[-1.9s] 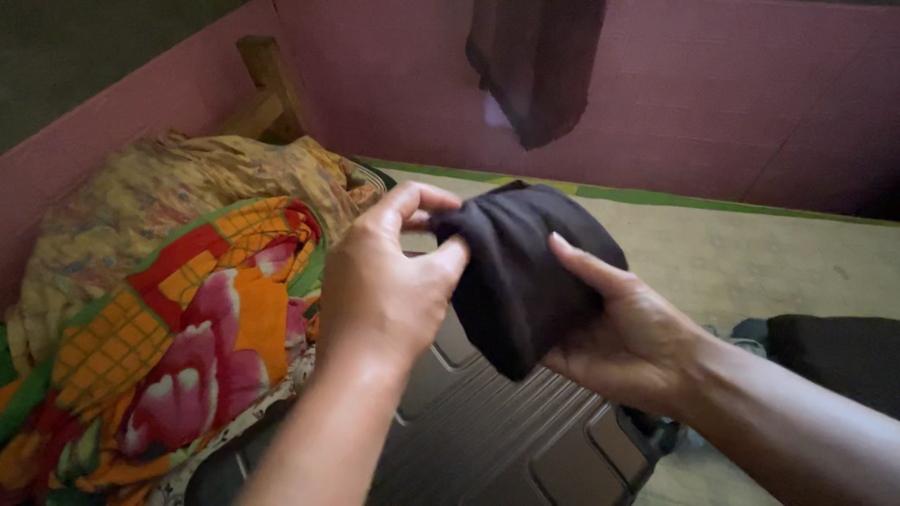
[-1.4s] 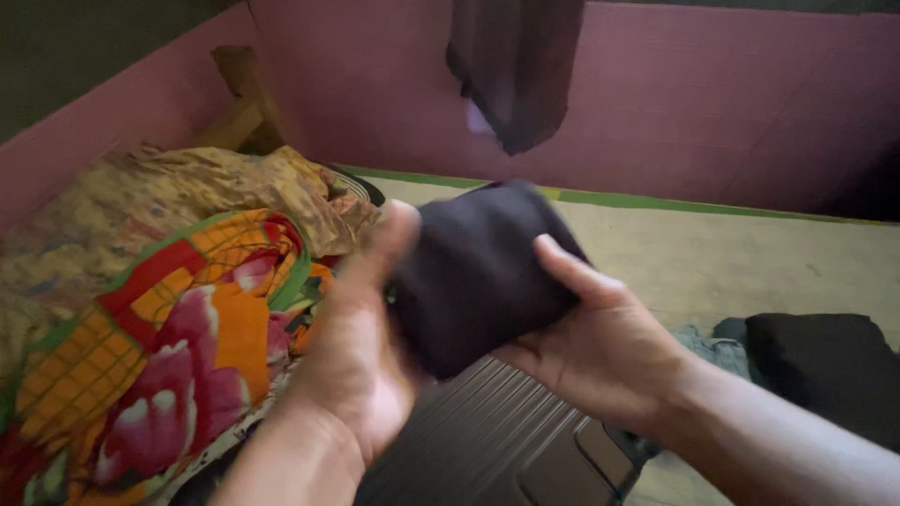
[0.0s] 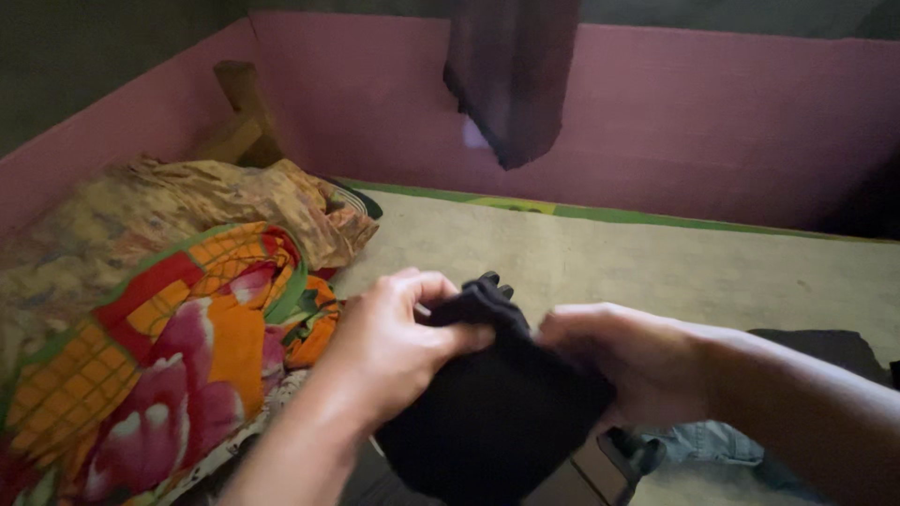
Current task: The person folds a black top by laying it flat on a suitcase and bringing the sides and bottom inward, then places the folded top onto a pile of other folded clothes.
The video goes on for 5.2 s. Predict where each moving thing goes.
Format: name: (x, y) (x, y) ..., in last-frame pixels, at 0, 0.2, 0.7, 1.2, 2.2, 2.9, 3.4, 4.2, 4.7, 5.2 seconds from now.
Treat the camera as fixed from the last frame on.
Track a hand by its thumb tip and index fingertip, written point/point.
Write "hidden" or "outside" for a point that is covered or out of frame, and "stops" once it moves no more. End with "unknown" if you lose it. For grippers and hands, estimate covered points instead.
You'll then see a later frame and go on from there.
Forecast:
folded black top: (492, 401) (497, 384) (492, 310) (512, 316) (532, 314) (518, 306) (478, 280) (563, 348) (831, 332) outside
left hand: (487, 339)/(465, 320) (477, 303)/(436, 287) (434, 236)/(397, 265) (428, 224)/(401, 273) (523, 251)/(444, 288) (469, 228)/(435, 259) (476, 285)/(460, 270) (490, 270)/(512, 297) (812, 289)/(777, 297) outside
right hand: (539, 326)/(524, 372) (533, 313)/(509, 354) (517, 337)/(482, 339) (554, 250)/(488, 305) (543, 236)/(529, 246) (559, 234)/(548, 280) (546, 272)/(513, 285) (633, 317)/(571, 331) outside/(869, 324) outside

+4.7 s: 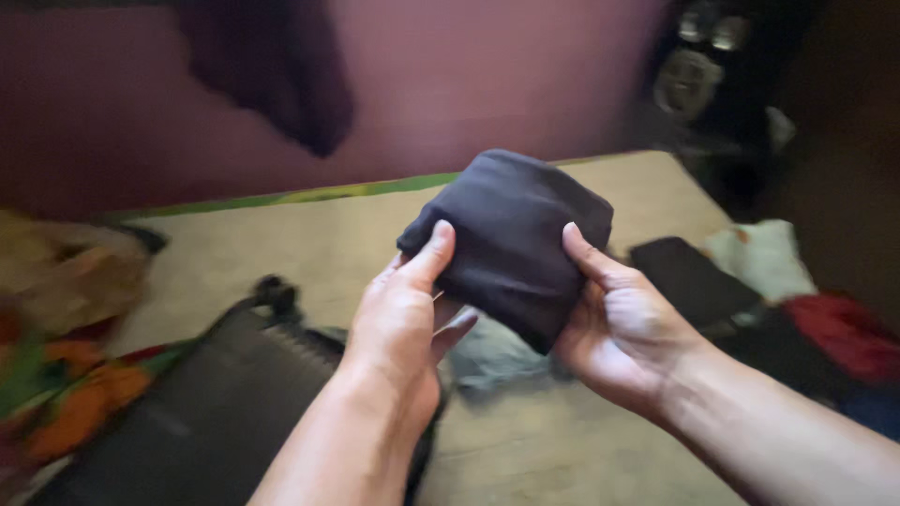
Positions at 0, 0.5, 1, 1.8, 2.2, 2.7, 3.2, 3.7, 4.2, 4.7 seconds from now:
folded black top: (509, 246) (767, 224) (882, 256) outside outside outside outside outside outside outside
left hand: (445, 218)/(453, 229) (774, 251)/(721, 254) (856, 202)/(819, 242) (879, 224)/(842, 264) (811, 270)/(778, 304) (853, 327)/(810, 349) (825, 381)/(804, 376) (828, 380)/(797, 390) (787, 342)/(779, 356) (749, 288)/(747, 299)
right hand: (579, 223)/(520, 233) (824, 241)/(775, 241) outside/(833, 263) outside outside/(898, 287) outside outside outside/(897, 480) outside (869, 374)/(867, 380)

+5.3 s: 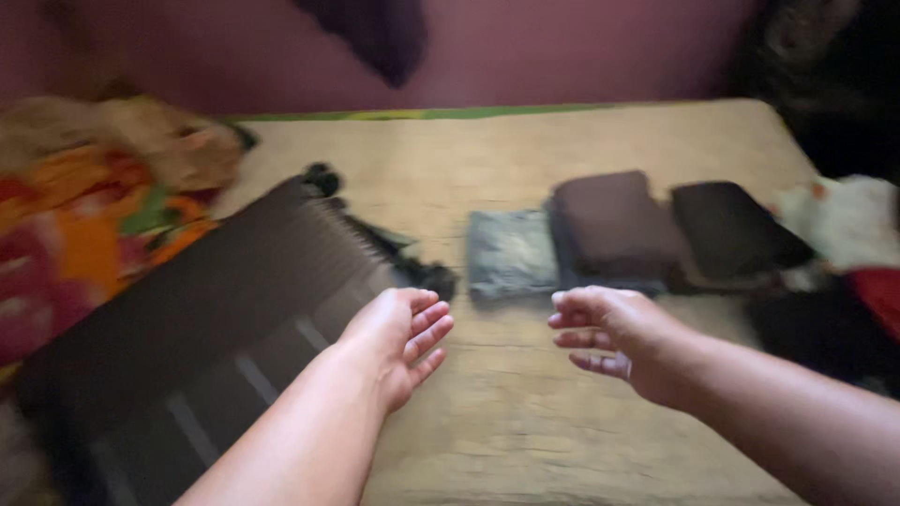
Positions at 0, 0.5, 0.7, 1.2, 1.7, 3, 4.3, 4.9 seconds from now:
dark hard-shell suitcase: (218, 351) (218, 351) (218, 351) (218, 351) (236, 316) (232, 316) (145, 270) outside
left hand: (426, 297)/(437, 297) (213, 402)/(231, 399) (181, 417)/(206, 412) (126, 502)/(138, 499) (100, 489)/outside (145, 469)/outside outside/(13, 422) outside
right hand: (564, 303)/(563, 312) (401, 325)/(392, 341) (363, 326)/(362, 336) (334, 333)/(340, 339) (333, 349)/(349, 360) (320, 335)/(331, 357) (253, 215)/(261, 190) (36, 110)/(70, 82)

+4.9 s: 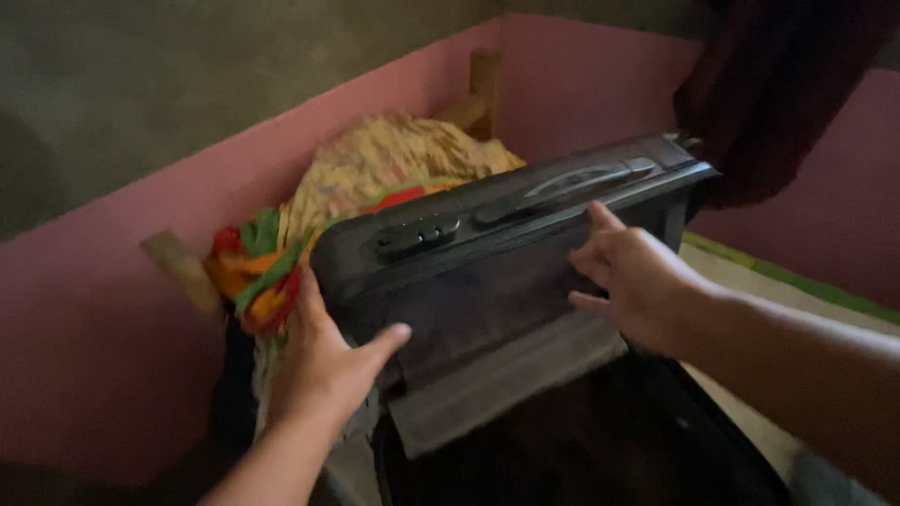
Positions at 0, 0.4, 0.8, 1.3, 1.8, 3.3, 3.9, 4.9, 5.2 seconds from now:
dark hard-shell suitcase: (527, 344) (460, 298) (570, 338) (570, 338) (570, 338) (570, 338) (570, 338) (449, 286) (458, 281)
black strappy tank top: (591, 450) (591, 450) (591, 450) (591, 450) (585, 429) outside outside (494, 236) (514, 251)
left hand: (397, 327)/(294, 263) (334, 233)/(302, 212) (456, 355)/(458, 352) (537, 481)/(535, 469) (569, 492)/(548, 482) (736, 327)/(747, 350) outside (342, 195)/(318, 167) (320, 198)/(298, 170)
right hand: (583, 251)/(598, 209) (568, 278)/(560, 298) (631, 426)/(616, 438) outside outside outside outside (546, 211)/(529, 212) (581, 238)/(561, 240)

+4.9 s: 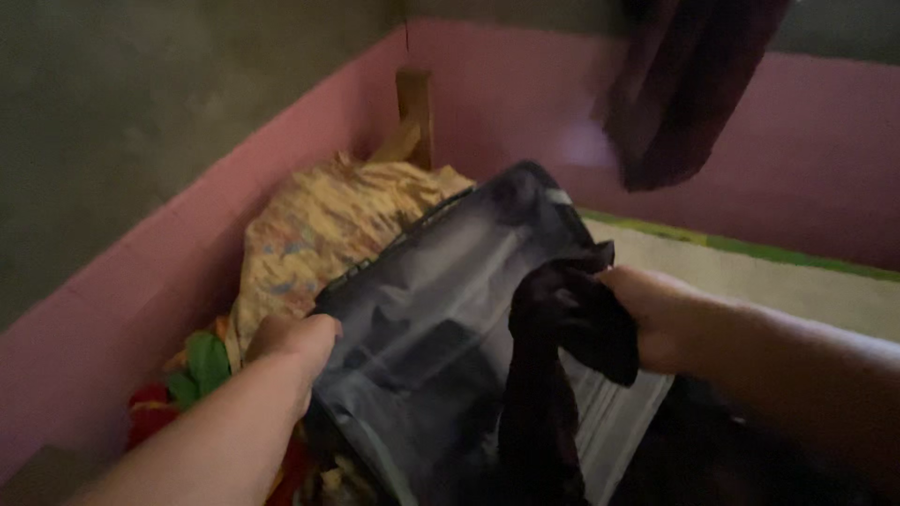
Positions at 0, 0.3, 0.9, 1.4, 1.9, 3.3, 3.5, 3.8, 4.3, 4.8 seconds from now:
dark hard-shell suitcase: (471, 379) (479, 371) (501, 372) (568, 450) outside hidden hidden hidden hidden hidden
black strappy tank top: (555, 351) (569, 355) (672, 406) (841, 443) outside outside outside hidden outside outside
left hand: (330, 312)/(286, 281) (304, 324)/(263, 292) (258, 380)/(214, 355) (364, 474)/(292, 428) outside outside outside outside outside outside
right hand: (574, 292)/(555, 295) (608, 308)/(586, 313) (730, 365)/(689, 374) outside/(876, 422) outside unknown

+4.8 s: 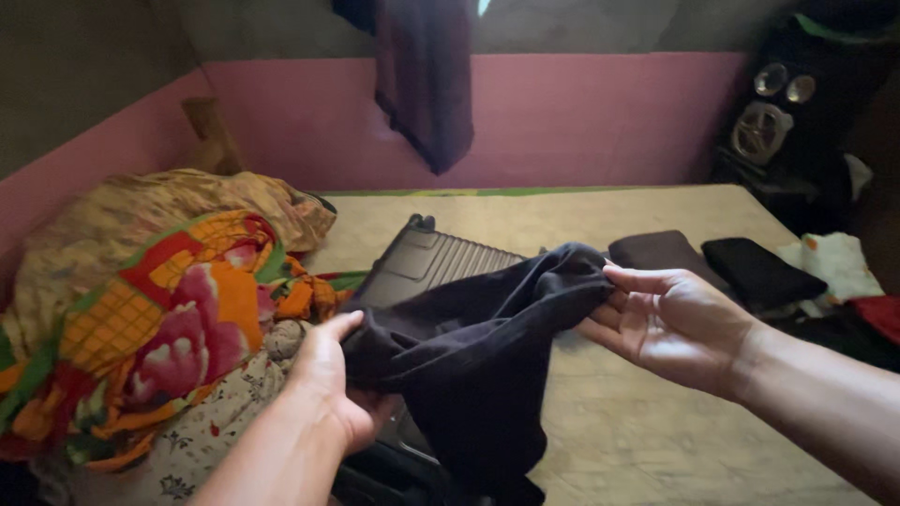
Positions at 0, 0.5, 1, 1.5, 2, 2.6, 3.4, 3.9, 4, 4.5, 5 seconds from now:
black strappy tank top: (478, 358) (524, 354) (590, 370) (608, 349) (591, 278) (601, 301) (480, 295) (511, 292) (509, 285) (559, 311) (508, 312)
left hand: (359, 313)/(381, 324) (412, 344)/(412, 350) (500, 246)/(521, 265) (550, 257)/(577, 276) (470, 221)/(433, 199) (571, 308)/(583, 323) (453, 191)/(477, 207) (454, 258)/(456, 248) (462, 298)/(457, 245) (527, 262)/(519, 279) (558, 200)/(568, 224)
right hand: (613, 266)/(582, 266) (631, 279)/(602, 279) (621, 324)/(619, 328) (620, 318)/(601, 316) (641, 180)/(609, 211) (626, 194)/(585, 231) (611, 253)/(597, 251) (570, 177)/(539, 188) (571, 167)/(541, 194) (538, 164)/(520, 205) (538, 170)/(510, 176)

